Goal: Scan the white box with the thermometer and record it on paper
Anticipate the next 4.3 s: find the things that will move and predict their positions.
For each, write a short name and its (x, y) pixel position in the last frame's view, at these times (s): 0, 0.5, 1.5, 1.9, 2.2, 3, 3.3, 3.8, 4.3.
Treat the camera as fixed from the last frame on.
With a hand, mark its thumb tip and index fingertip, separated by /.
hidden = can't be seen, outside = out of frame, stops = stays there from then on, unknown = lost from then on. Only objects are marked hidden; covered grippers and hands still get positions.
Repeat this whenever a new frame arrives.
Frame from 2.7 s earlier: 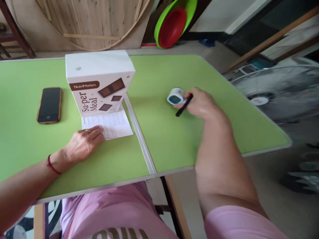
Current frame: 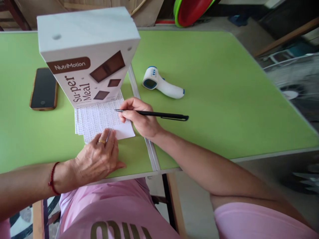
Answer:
black pen: (153, 114) (157, 124) (150, 130) (152, 130) (152, 129) (153, 129) (153, 128) stops
right hand: (121, 114)/(122, 111) (122, 124)/(129, 127) (119, 127)/(125, 131) (119, 127)/(126, 131) (120, 126)/(127, 130) stops

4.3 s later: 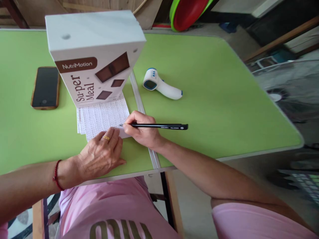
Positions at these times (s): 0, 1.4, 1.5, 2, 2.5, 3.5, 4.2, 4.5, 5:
white Super Meal box: (96, 59) (91, 65) (93, 61) (91, 69) (97, 74) (97, 71) (100, 73) stops
white and blue infrared thermometer: (161, 85) (161, 85) (161, 85) (161, 85) (161, 85) (121, 117) (121, 121) (122, 120) (127, 123)
black pen: (155, 125) (181, 101) (175, 88) (137, 116) (118, 126) (107, 135) stops
left hand: (126, 160)/(118, 139) (90, 100)/(69, 74) (89, 99)/(67, 74) (83, 91)/(78, 86) (90, 97)/(80, 86) (84, 93)/(86, 82) (92, 102)/(87, 83) stops
right hand: (122, 124)/(130, 128) (165, 80)/(159, 77) (166, 76)/(167, 71) (130, 102)/(124, 99) (131, 118)/(125, 110) (111, 128)/(111, 122) (108, 132)/(110, 129) (108, 131)/(110, 128) (110, 139)/(114, 129)

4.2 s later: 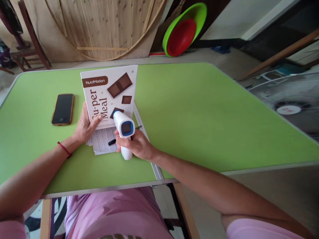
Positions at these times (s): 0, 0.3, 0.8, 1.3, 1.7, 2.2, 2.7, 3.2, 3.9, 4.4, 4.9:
white Super Meal box: (109, 96) (109, 97) (108, 96) (108, 96) (108, 97) (100, 90) (104, 88) stops
white and blue infrared thermometer: (125, 131) (126, 130) (129, 132) (141, 125) (158, 102) (152, 109) stops
black pen: (113, 142) (113, 142) (113, 142) (113, 142) (113, 142) (113, 142) (126, 127) (155, 123) (153, 134) (151, 134) (150, 134)
left hand: (103, 116)/(98, 103) (103, 116)/(98, 102) (102, 116)/(97, 103) (102, 115)/(97, 101) (104, 116)/(98, 107) (97, 113)/(87, 99) (96, 110)/(82, 94) (118, 150)/(123, 149) stops
right hand: (115, 141)/(117, 139) (115, 140)/(117, 138) (117, 146)/(120, 139) (125, 134)/(129, 132) (144, 111)/(150, 111) (144, 115)/(153, 106) (137, 126)/(137, 127) (133, 130)/(133, 129) (129, 135)/(135, 140) stops

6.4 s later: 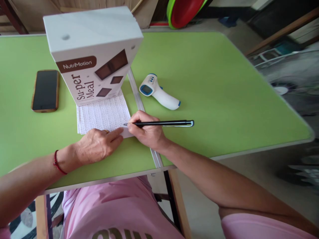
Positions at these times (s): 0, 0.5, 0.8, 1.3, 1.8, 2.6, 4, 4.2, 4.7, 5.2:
white Super Meal box: (94, 57) (94, 57) (94, 57) (94, 57) (94, 57) (94, 57) (94, 57) (91, 59) (97, 67) (97, 68)
black pen: (159, 123) (164, 120) (163, 121) (162, 121) (160, 121) (170, 122) (107, 119) stops
left hand: (111, 139)/(117, 139) (109, 139)/(117, 138) (110, 139)/(117, 138) (109, 138)/(117, 138) (110, 138)/(117, 138) (110, 139)/(117, 138) (86, 98)/(66, 67) (87, 98)/(70, 75) (87, 94)/(82, 85) (83, 94)/(86, 88)
right hand: (128, 123)/(133, 128) (132, 122)/(137, 126) (131, 122)/(136, 126) (131, 123)/(136, 128) (130, 123)/(135, 128) (134, 118)/(137, 120) (120, 115)/(116, 115) (120, 119)/(116, 119) (121, 118)/(118, 117) (146, 101)/(154, 101)

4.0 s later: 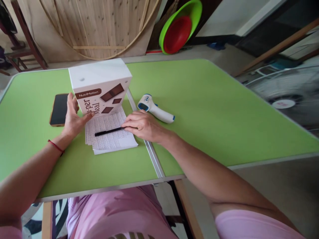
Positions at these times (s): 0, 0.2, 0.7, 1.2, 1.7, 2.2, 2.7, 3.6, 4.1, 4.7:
white Super Meal box: (100, 88) (100, 87) (105, 93) (104, 94) (104, 92) (103, 92) (102, 91) (102, 91) (103, 92) (106, 93)
white and blue infrared thermometer: (155, 110) (155, 110) (155, 110) (151, 107) (134, 115) (120, 122) (120, 123) (119, 123) (138, 113) (151, 95)
left hand: (95, 114)/(81, 91) (96, 114)/(84, 96) (96, 111)/(92, 104) (93, 111)/(95, 105) (92, 111)/(94, 107) stops
right hand: (124, 128)/(120, 128) (124, 132)/(121, 131) (125, 131)/(123, 130) (148, 116)/(155, 116) (125, 131)/(125, 123) (115, 130)/(112, 130) (117, 130)/(112, 131) (115, 130)/(113, 132) (127, 125)/(132, 121) (141, 108)/(144, 104)

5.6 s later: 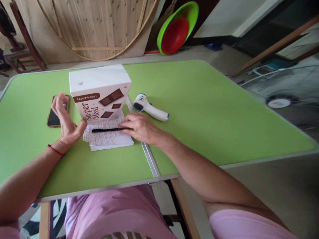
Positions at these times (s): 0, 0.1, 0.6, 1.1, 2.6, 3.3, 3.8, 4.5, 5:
black pen: (112, 129) (112, 131) (160, 106) (159, 108) (155, 131) (151, 132) (153, 132) stops
left hand: (90, 118)/(69, 96) (92, 124)/(79, 107) (119, 160)/(121, 147) stops
right hand: (118, 132)/(117, 130) (119, 132)/(120, 133) (138, 110)/(142, 110) (148, 99)/(138, 109) (131, 133)/(134, 135) (128, 133)/(132, 137) (129, 133)/(133, 136) (131, 133)/(135, 137) (133, 132)/(135, 136)

